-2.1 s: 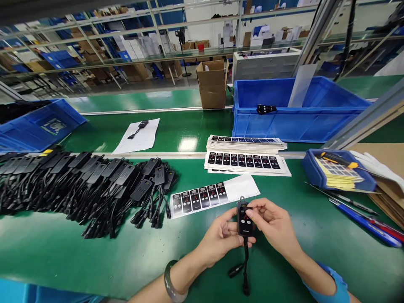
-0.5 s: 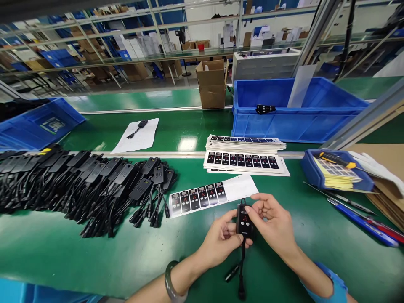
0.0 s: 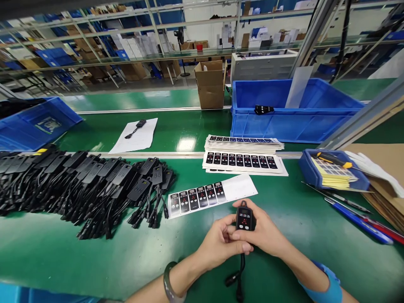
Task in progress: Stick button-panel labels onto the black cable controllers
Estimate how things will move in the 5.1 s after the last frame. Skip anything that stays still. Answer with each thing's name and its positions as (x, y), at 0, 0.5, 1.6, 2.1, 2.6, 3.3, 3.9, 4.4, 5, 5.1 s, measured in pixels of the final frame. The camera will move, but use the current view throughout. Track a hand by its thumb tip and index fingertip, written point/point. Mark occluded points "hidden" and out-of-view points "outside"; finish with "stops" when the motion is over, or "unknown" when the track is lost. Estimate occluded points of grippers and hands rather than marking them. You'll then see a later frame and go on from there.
black cable controller: (244, 223) (241, 223) (303, 198) stops
black cable controller: (167, 179) (167, 179) (167, 179) (167, 179) (180, 179) (239, 218) (240, 219) stops
black button-panel label: (219, 190) (219, 190) (219, 190) (244, 193) (250, 223) (244, 226) (243, 224) stops
white label backing sheet: (213, 194) (213, 194) (224, 195) (231, 195) (227, 193) stops
left hand: (257, 242)/(248, 221) (249, 226)/(246, 220) (236, 227)/(236, 204) (202, 197)/(206, 179) (182, 179)/(174, 176) (249, 232)/(241, 210) (248, 231)/(242, 212) (250, 234)/(243, 214) (249, 232)/(243, 212) (249, 231)/(243, 212)
right hand: (233, 235)/(235, 210) (249, 202)/(241, 221) (245, 183)/(241, 179) (260, 180)/(260, 176) (260, 195)/(258, 188) (244, 208)/(241, 204) (243, 209)/(240, 205) (245, 207)/(243, 205) (244, 210)/(242, 207) (245, 211)/(242, 207)

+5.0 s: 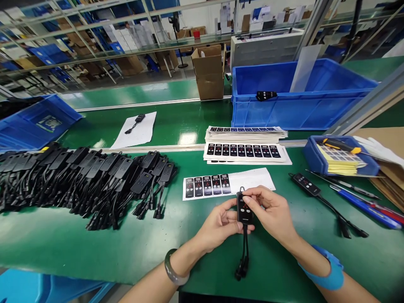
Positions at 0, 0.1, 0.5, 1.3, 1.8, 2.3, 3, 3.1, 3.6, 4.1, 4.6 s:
black cable controller: (244, 210) (244, 210) (243, 210) (244, 210) (245, 216) (238, 208) (235, 212) (235, 212) (235, 207) (235, 207) (295, 190)
black button-panel label: (245, 209) (245, 209) (244, 209) (244, 208) (245, 215) (238, 207) (235, 210) (235, 210) (236, 206) (235, 206) (262, 199)
left hand: (251, 220)/(245, 201) (251, 218)/(245, 201) (250, 220)/(245, 202) (251, 220)/(245, 204) (257, 230)/(250, 223) (233, 202)/(236, 198) (232, 204)/(233, 205) (233, 203)/(233, 205) (234, 205)/(233, 201) (239, 206)/(232, 203) (222, 207)/(230, 204)
right hand: (246, 199)/(244, 196) (246, 200)/(243, 196) (247, 199)/(244, 194) (243, 203)/(243, 183) (245, 191)/(250, 210) (242, 200)/(234, 188) (238, 206)/(230, 191) (238, 207)/(231, 191) (238, 207)/(233, 188) (237, 207)/(231, 190) (286, 195)/(276, 177)

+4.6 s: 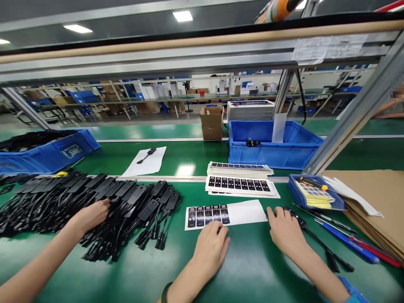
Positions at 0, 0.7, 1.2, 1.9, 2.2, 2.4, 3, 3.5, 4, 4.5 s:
black cable controller: (172, 201) (172, 201) (179, 201) (237, 236) (237, 238) (237, 238) (239, 239) (237, 241) (232, 238) (235, 229)
black button-panel label: (258, 230) (291, 221) stops
black button-panel label: (225, 214) (232, 205) (240, 221) (238, 235) (238, 236) (238, 236) (240, 238) (237, 239) (232, 236) (235, 227)
left hand: (223, 235)/(230, 232) (218, 234)/(208, 226) (183, 203)/(172, 199) (243, 245)/(237, 231) (243, 247)/(238, 232) (241, 245)/(238, 233) (243, 243)/(240, 235) (234, 235)/(237, 235) (231, 228)/(232, 227) (224, 224)/(229, 219)
right hand: (278, 225)/(268, 209) (240, 202)/(240, 203) (247, 216)/(248, 216) (240, 221)/(241, 224) (239, 223)/(240, 227) (240, 223)/(240, 227) (240, 223)/(242, 228) (236, 229)/(237, 216) (235, 231)/(230, 214) (235, 234)/(233, 211)

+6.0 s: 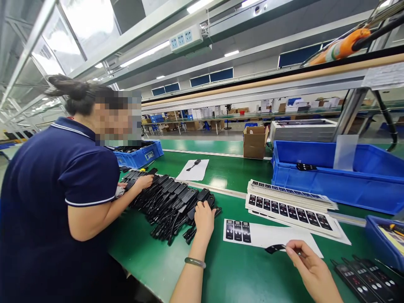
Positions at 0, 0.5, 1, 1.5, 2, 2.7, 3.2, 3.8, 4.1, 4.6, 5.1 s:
black cable controller: (214, 213) (217, 213) (252, 230) (285, 264) (286, 266) (286, 267) (283, 265) (275, 258) (276, 252) (372, 280) hidden
black button-panel label: (275, 248) (275, 251) (287, 252) (286, 264) (286, 265) (287, 266) (283, 264) (275, 256) (276, 251) hidden hidden
left hand: (216, 211)/(205, 204) (222, 211)/(210, 204) (259, 227)/(255, 230) (293, 282)/(283, 258) (291, 279)/(284, 259) (298, 272)/(283, 257) (282, 258)/(282, 256) (278, 249)/(275, 249) (275, 246)/(273, 244) (265, 257)/(278, 257) (250, 248)/(238, 236)
right hand: (287, 252)/(288, 250) (287, 253)/(288, 253) (298, 247)/(295, 246) (289, 248)/(289, 255) (286, 251)/(286, 256) (285, 252)/(286, 257) (282, 255)/(286, 241) (281, 255)/(273, 240) (272, 260)/(273, 238) (392, 282)/(387, 274) (259, 226)/(253, 222)

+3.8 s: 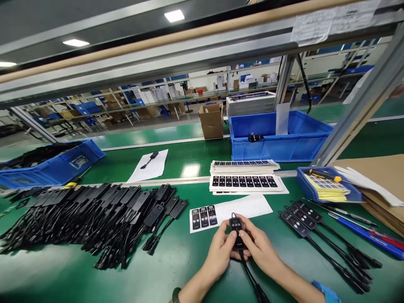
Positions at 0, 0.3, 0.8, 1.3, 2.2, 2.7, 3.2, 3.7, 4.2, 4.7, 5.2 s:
black cable controller: (237, 234) (237, 228) (303, 218) hidden hidden hidden hidden hidden hidden hidden hidden
black cable controller: (178, 209) (178, 209) (178, 209) (178, 209) (190, 207) (238, 234) (245, 241) stops
black button-panel label: (212, 215) (212, 215) (212, 215) (212, 215) (241, 225) (246, 234) (247, 240) stops
left hand: (238, 227)/(237, 224) (235, 226)/(235, 221) (229, 237)/(240, 232) (217, 231)/(205, 224) (196, 206)/(189, 206) (244, 246)/(239, 229) (251, 254)/(245, 234) (250, 253)/(246, 235) (252, 252)/(246, 236) (255, 252)/(246, 236) (248, 253)/(244, 237)
right hand: (242, 230)/(235, 215) (235, 237)/(235, 214) (314, 216)/(310, 209) (222, 207)/(218, 204) (252, 221)/(252, 221) (253, 222)/(254, 227) (246, 227)/(250, 231) (247, 227)/(250, 231) (248, 229)/(250, 232) (248, 229)/(251, 233) (245, 227)/(247, 218)

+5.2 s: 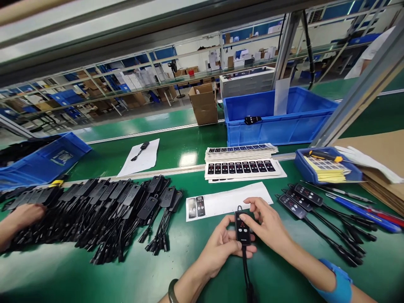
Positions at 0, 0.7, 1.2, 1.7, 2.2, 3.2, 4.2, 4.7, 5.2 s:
black cable controller: (243, 228) (236, 226) (242, 216) (295, 200) hidden hidden hidden hidden hidden
black cable controller: hidden (175, 201) (175, 201) (175, 201) (175, 201) (224, 216) (242, 227) stops
black button-panel label: (243, 227) (236, 224) (241, 214) hidden hidden hidden hidden hidden hidden
black button-panel label: (201, 206) (201, 206) (201, 206) (201, 206) (198, 210) (240, 223) (243, 225) stops
left hand: (245, 241)/(241, 224) (234, 219)/(236, 218) (228, 218)/(235, 208) (249, 249)/(239, 212) (248, 248)/(240, 216) (233, 224)/(225, 213) (250, 237)/(239, 218) stops
right hand: (242, 215)/(243, 204) (239, 223)/(232, 205) (242, 221)/(239, 198) (281, 200)/(271, 188) (200, 203)/(201, 205) (244, 210)/(247, 211) (244, 214)/(246, 215) stops

